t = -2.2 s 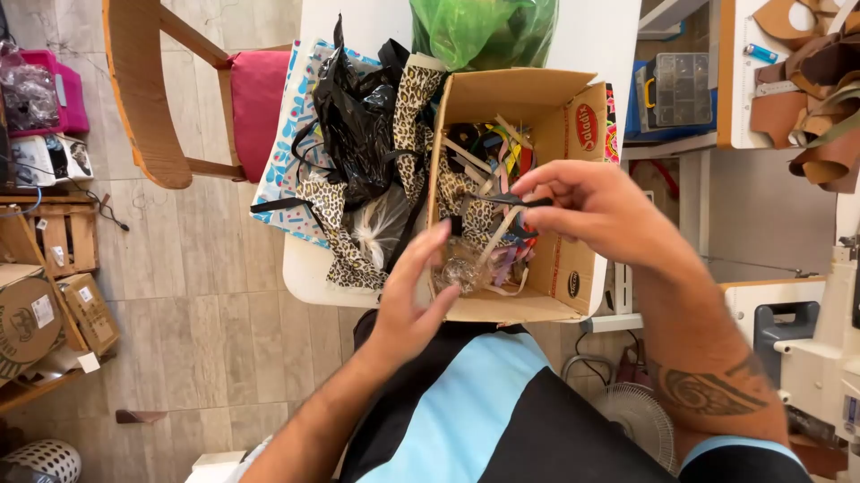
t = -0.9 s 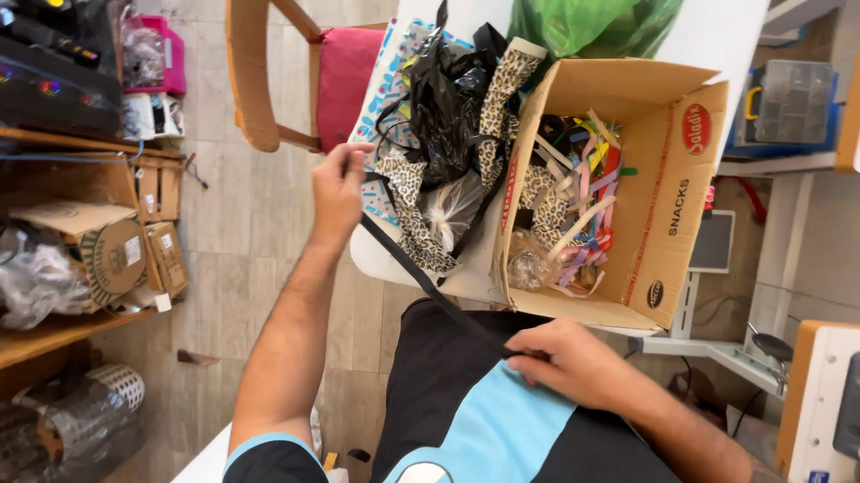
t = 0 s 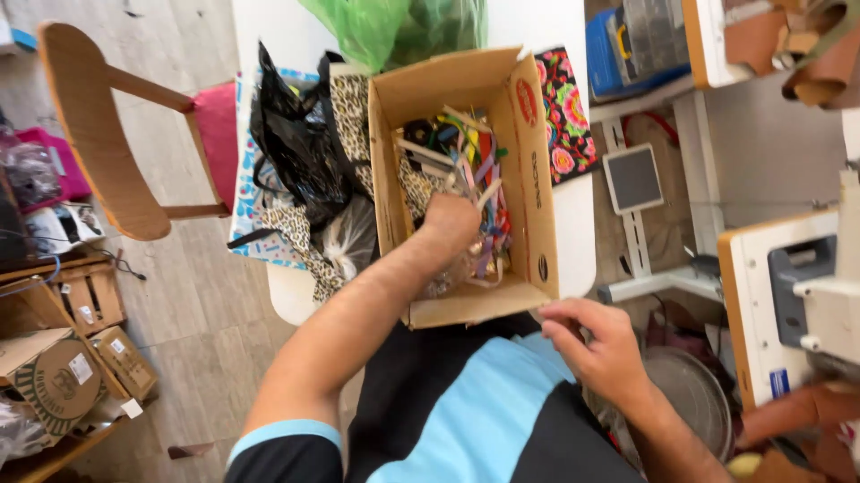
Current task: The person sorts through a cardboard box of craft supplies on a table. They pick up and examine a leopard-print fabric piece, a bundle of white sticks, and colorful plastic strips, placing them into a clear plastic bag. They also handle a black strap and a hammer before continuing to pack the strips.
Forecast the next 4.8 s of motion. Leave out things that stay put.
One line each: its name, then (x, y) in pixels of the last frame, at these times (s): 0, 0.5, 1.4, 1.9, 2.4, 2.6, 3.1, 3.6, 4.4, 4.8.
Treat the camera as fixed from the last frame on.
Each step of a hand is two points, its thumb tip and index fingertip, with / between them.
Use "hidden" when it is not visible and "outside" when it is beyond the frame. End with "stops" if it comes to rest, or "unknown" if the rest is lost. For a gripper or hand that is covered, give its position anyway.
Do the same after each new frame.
leopard-print fabric piece: (417, 192) (455, 208) (457, 202) (423, 176) (465, 183) (420, 217) (442, 292) (299, 402) (286, 337) (267, 334)
leopard-print fabric scrap: (306, 248) (306, 248) (306, 248) (306, 248) (306, 248) (306, 248) (306, 248) (306, 248) (185, 341) (188, 379)
left hand: (457, 229)/(451, 228) (414, 145)/(407, 155) (410, 231)/(400, 174) (380, 217)/(345, 223) (365, 211)/(356, 207) (345, 231)/(309, 194) (396, 335)/(391, 322) (299, 314)/(297, 302) (177, 344)/(176, 344) (272, 384)/(278, 373)
right hand: (546, 323)/(543, 317) (632, 308)/(626, 300) (512, 250)/(516, 206) (501, 195)/(507, 182) (592, 174)/(581, 138) (509, 240)/(506, 222) (536, 273)/(530, 293) (418, 400)/(412, 404) (368, 354)/(359, 301) (277, 418)/(246, 342)

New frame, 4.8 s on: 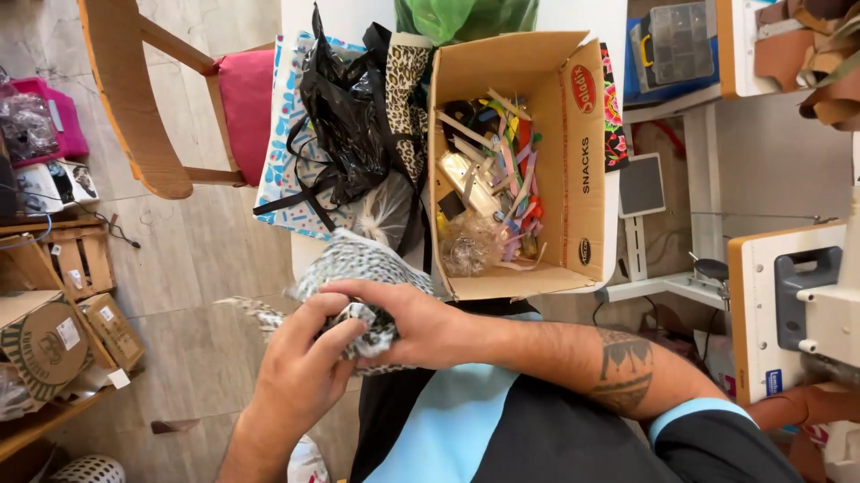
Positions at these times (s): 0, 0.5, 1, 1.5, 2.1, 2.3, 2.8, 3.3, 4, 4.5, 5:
leopard-print fabric piece: (365, 275) (376, 277) (335, 238) (319, 300) (360, 325) (404, 307) (400, 263) (355, 307) (295, 315) (303, 301) (250, 130)
leopard-print fabric scrap: (273, 318) (336, 330) (291, 314) (295, 337) (345, 332) (339, 286) hidden hidden hidden hidden hidden
leopard-print fabric piece: (404, 101) (404, 101) (404, 101) (404, 101) (402, 97) (323, 68) (234, 239) (291, 352) (247, 356) (255, 321) (210, 122)
left hand: (344, 334)/(356, 323) (333, 346)/(345, 320) (304, 313)/(299, 293) (301, 328)/(295, 300) (398, 85)/(385, 91) (286, 84)/(281, 61) (184, 288)/(192, 248) (331, 358)/(318, 351) (279, 323)/(270, 286) (289, 330)/(280, 316) (197, 138)/(180, 108)
right hand: (353, 367)/(322, 290) (375, 351)/(350, 303) (365, 312)/(338, 199) (326, 333)/(293, 291) (410, 369)/(393, 302) (433, 317)/(426, 283) (407, 247)/(394, 218) (352, 286)/(335, 243) (274, 296)/(256, 284) (319, 282)/(307, 288) (318, 91)/(315, 89)

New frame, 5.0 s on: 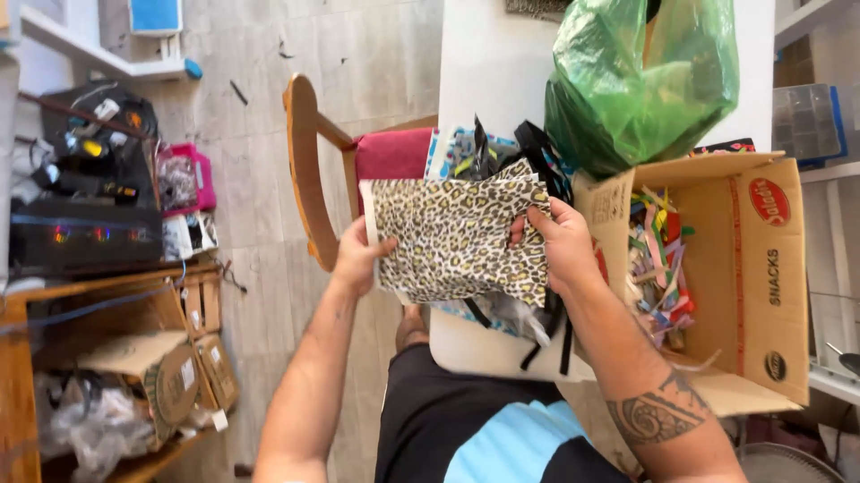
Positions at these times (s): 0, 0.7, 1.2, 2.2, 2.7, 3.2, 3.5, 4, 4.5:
leopard-print fabric piece: (457, 239) (500, 67) (486, 92) stops
leopard-print fabric piece: (446, 241) (494, 58) (511, 9) hidden hidden hidden hidden hidden hidden
clear packet of pale gold sticks: (615, 280) (615, 280) (615, 280) (615, 280) (607, 288) (693, 310) (765, 304) (749, 420) (507, 375)
left hand: (407, 243)/(392, 215) outside (497, 109)/(501, 81) (623, 276)/(621, 260) (598, 260)/(586, 254) (685, 284)/(693, 274) (743, 289)/(741, 270) (781, 409)/(797, 357) (511, 365)/(502, 343)
right hand: (528, 210)/(524, 207) (501, 135)/(508, 135) (491, 233)/(495, 225) outside outside outside outside (712, 443)/(713, 419) (499, 398)/(498, 366)

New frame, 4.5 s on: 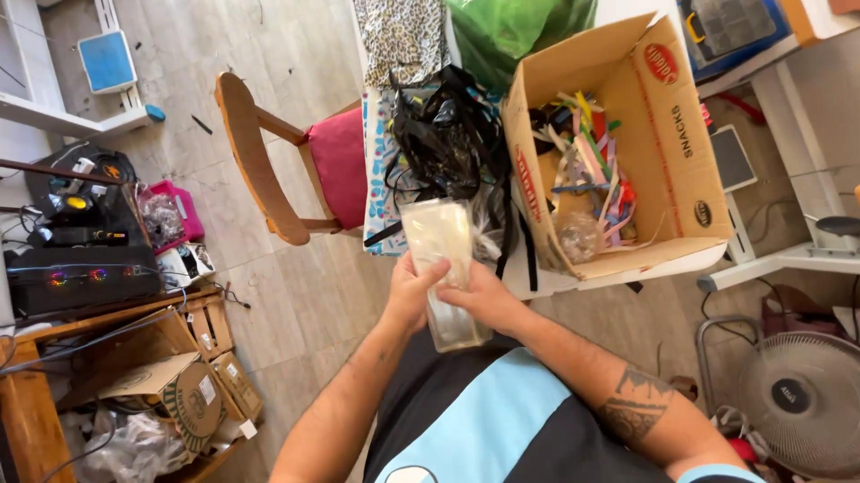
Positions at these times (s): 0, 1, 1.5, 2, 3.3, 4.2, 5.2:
clear packet of pale gold sticks: (446, 272) (425, 288) (464, 274) (457, 266) stops
bundle of colorful strips: (594, 154) (594, 154) (594, 154) (594, 154) (603, 143) (563, 211) (602, 156)
left hand: (449, 262)/(439, 247) (429, 291)/(415, 293) (456, 271)/(438, 280) (465, 255)/(436, 240) (590, 138)/(582, 134) (584, 238)/(589, 205) (615, 152)/(610, 153)
right hand: (435, 287)/(432, 262) (448, 300)/(448, 279) (553, 342)/(547, 330) (631, 304)/(621, 295) (841, 177)/(833, 176) (555, 169)/(550, 126) (629, 127)/(619, 126)

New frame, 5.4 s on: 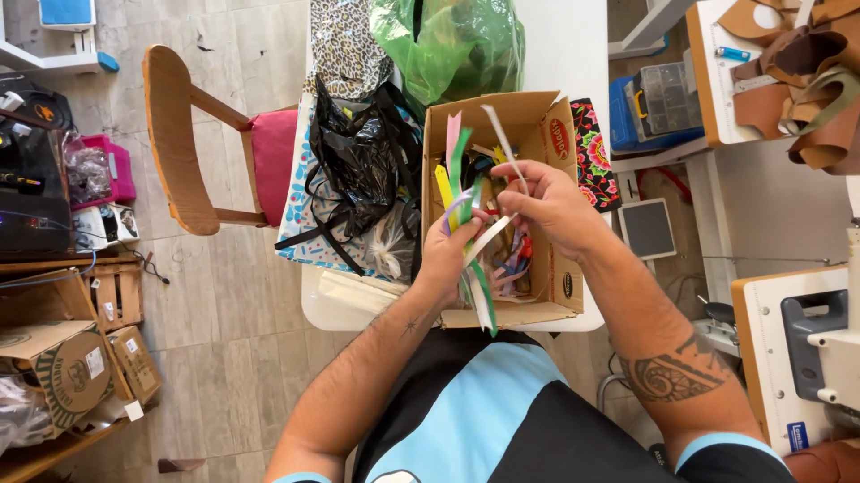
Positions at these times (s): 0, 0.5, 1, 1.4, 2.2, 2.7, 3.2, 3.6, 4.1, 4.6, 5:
bundle of colorful strips: (462, 221) (451, 224) (420, 227) (391, 234) (411, 227) (380, 250) (407, 232) (376, 223) (392, 219) (422, 214) (407, 217)
blue ribbon strip: hidden hidden hidden hidden hidden (464, 244) (464, 244) (464, 244) (443, 172) (450, 267) (459, 205)
left hand: (482, 217)/(486, 213) (467, 211)/(472, 198) (429, 216)/(443, 215) (390, 217)/(418, 221) (415, 215)/(428, 213) (395, 234)/(408, 227) (429, 207)/(431, 205) (386, 204)/(398, 209) (422, 206)/(413, 193) (438, 200)/(444, 201) (409, 191)/(424, 192)
right hand: (498, 199)/(495, 172) (540, 195)/(535, 190) (500, 191)/(499, 187) (466, 254)/(474, 235) (424, 218)/(430, 186) (485, 237)/(493, 235) (441, 238)/(445, 219) (450, 230)/(457, 228) (437, 187)/(445, 173) (448, 203)/(437, 202) (465, 241)/(446, 229)

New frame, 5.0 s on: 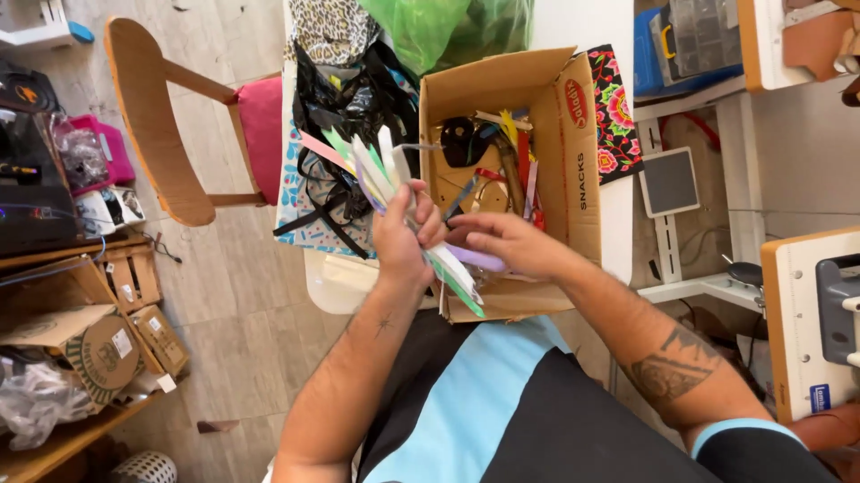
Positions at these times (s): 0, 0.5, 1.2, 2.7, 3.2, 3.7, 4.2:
bundle of colorful strips: (403, 215) (374, 241) (417, 215) (414, 242) (439, 206) (474, 220) (430, 213)
blue ribbon strip: (461, 196) (449, 209) (499, 140) (437, 212) (451, 185) hidden hidden
bunch of green and yellow ribbons: (508, 127) (508, 127) hidden (504, 119) (554, 182) (489, 230) (436, 216)
left hand: (404, 185)/(421, 185) (394, 219)/(401, 221) (429, 195)/(445, 193) (451, 234)/(451, 243) (440, 185)/(464, 205) (479, 205)/(492, 209) (446, 198)/(458, 194)
right hand: (470, 237)/(449, 222) (464, 195)/(449, 184) (462, 191)/(471, 172) (526, 117)/(523, 121) (539, 168)/(550, 170) (478, 222)/(484, 205) (518, 180)/(513, 177)

